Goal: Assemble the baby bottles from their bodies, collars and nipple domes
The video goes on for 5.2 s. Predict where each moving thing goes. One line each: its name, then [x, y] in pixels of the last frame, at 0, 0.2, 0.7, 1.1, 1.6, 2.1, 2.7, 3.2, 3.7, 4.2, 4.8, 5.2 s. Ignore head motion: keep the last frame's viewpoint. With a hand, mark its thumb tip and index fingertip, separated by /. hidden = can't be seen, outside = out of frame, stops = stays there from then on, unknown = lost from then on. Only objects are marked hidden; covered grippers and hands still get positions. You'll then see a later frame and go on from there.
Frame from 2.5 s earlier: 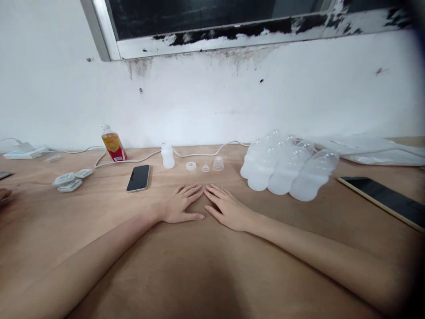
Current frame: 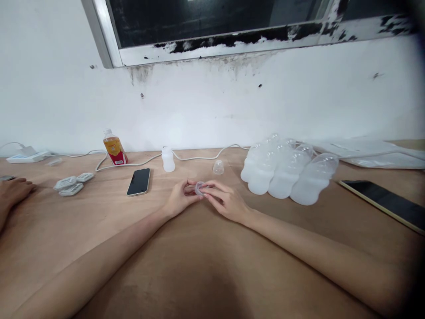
small frosted baby bottle body: [168, 160] [168, 160] [168, 160] [168, 160] [168, 160] [168, 160] [168, 160] [168, 160] [168, 160] [168, 160] [202, 185] [201, 187]
translucent screw collar ring: [199, 188] [202, 190] [205, 194] [206, 196] [206, 197] [205, 195] [206, 196] [203, 198] [205, 198] [209, 186] [219, 177] [216, 181]
clear silicone nipple: [201, 189] [205, 190] [207, 194] [207, 199] [207, 200] [206, 198] [206, 199] [204, 201] [205, 201] [210, 185] [222, 176] [221, 179]
left hand: [204, 197]/[198, 187] [204, 199]/[199, 188] [204, 197]/[204, 189] [205, 195]/[202, 193] [206, 194]/[204, 194] [207, 198]/[200, 194] [205, 197]/[202, 195] [200, 200]/[200, 198] [200, 196]/[204, 196] [175, 159]/[163, 149] [207, 196]/[205, 177] [202, 199]/[199, 183]
right hand: [208, 196]/[200, 192] [207, 195]/[203, 186] [205, 196]/[201, 189] [207, 193]/[200, 191] [207, 193]/[201, 193] [208, 196]/[201, 192] [208, 197]/[201, 193] [209, 198]/[198, 195] [208, 196]/[202, 197] [209, 186]/[206, 179] [223, 175]/[224, 168] [216, 188]/[215, 175]

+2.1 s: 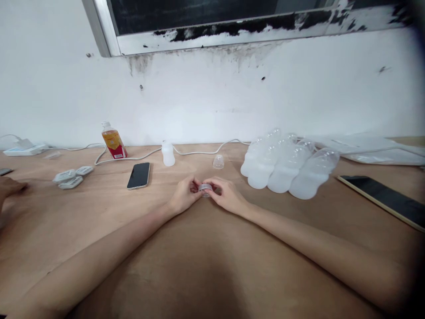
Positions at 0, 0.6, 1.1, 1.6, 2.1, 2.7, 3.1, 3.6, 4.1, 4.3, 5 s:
small frosted baby bottle body: [168, 154] [168, 154] [168, 154] [168, 154] [168, 154] [203, 179] [201, 181] [201, 187] [202, 188] [201, 186] [203, 190]
translucent screw collar ring: [205, 189] [206, 189] [204, 191] [205, 192] [210, 180] [219, 171] [217, 175] [216, 186] [217, 187] [217, 182] [217, 192]
clear silicone nipple: [206, 191] [207, 192] [204, 195] [206, 194] [211, 180] [223, 170] [222, 173] [221, 187] [222, 188] [222, 181] [223, 193]
left hand: [207, 192]/[200, 188] [205, 191]/[202, 189] [200, 194]/[200, 191] [200, 190]/[204, 190] [175, 153]/[163, 143] [207, 189]/[206, 171] [202, 192]/[199, 177] [203, 197]/[201, 182] [204, 197]/[201, 182] [204, 195]/[201, 182] [201, 197]/[203, 183]
right hand: [208, 189]/[201, 186] [208, 191]/[201, 186] [209, 192]/[198, 189] [208, 189]/[202, 191] [209, 180]/[206, 173] [223, 169]/[225, 162] [216, 182]/[216, 168] [215, 180]/[215, 192] [216, 177]/[219, 194] [217, 173]/[217, 187] [211, 180]/[217, 201]

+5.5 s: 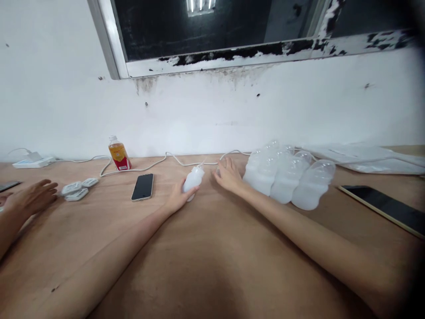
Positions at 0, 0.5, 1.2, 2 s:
translucent screw collar ring: [198, 173] [199, 175] [204, 176] [204, 179]
clear silicone nipple: [201, 167] [203, 168] [208, 171] [209, 173]
small bottle's clear dome cap: [218, 172] [209, 190] [215, 169] [210, 173]
right hand: [214, 174]/[215, 165] [206, 190]/[204, 186] [219, 162]/[215, 161] [210, 182]/[201, 171]

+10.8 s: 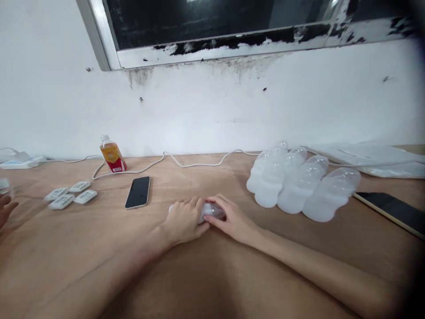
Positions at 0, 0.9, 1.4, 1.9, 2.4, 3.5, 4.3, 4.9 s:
small frosted baby bottle body: [193, 212] [171, 195] [193, 197] [196, 199] [199, 194] [166, 173] stops
translucent screw collar ring: [207, 211] [174, 184] [202, 194] [206, 197] [213, 189] [208, 200] [196, 181] [197, 181]
clear silicone nipple: [214, 211] [177, 179] [189, 181] [203, 184] [217, 188] [211, 199] [208, 182] [208, 181]
small bottle's clear dome cap: [216, 211] [222, 177] [233, 177] [233, 177] [233, 177] [233, 177] [232, 172] [241, 175]
left hand: [208, 220]/[205, 205] [183, 187]/[176, 185] [197, 203]/[190, 190] [203, 208]/[200, 190] [206, 204]/[198, 188] [219, 211]/[215, 197] [198, 186]/[198, 175] [199, 186]/[199, 177]
right hand: [206, 214]/[204, 201] [218, 177]/[220, 176] [199, 187]/[196, 194] [210, 214]/[197, 211] [214, 192]/[210, 188] [214, 195]/[212, 196] [226, 177]/[221, 173] [209, 182]/[206, 173]

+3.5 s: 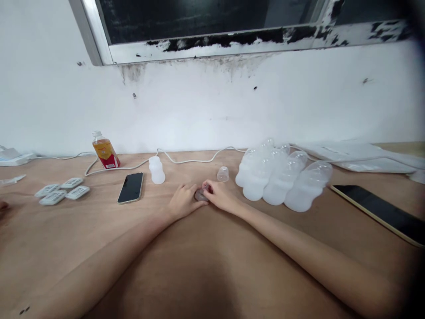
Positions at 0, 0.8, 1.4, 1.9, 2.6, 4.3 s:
large frosted baby bottle body: [256, 185] [256, 185] [256, 185] [256, 185] [227, 185] [177, 177]
large bottle's clear dome cap: [266, 160] [266, 160] [266, 160] [266, 160] [243, 162] [222, 174]
large bottle's collar with nipple: [262, 169] [262, 169] [262, 169] [262, 169] [237, 170] [189, 155]
translucent screw collar ring: [200, 195] [188, 177] [190, 177] [190, 176] hidden hidden
clear silicone nipple: [202, 193] [199, 178] [199, 177] [200, 175] hidden [197, 177]
left hand: [208, 204]/[205, 191] [190, 181]/[190, 171] [191, 181]/[191, 173] [189, 181]/[192, 173] [223, 185]/[218, 161] [192, 145]/[198, 161]
right hand: [205, 190]/[202, 190] [216, 173]/[212, 169] [201, 178]/[198, 170] [201, 177]/[198, 168] [236, 172]/[240, 163] [219, 174]/[218, 171]

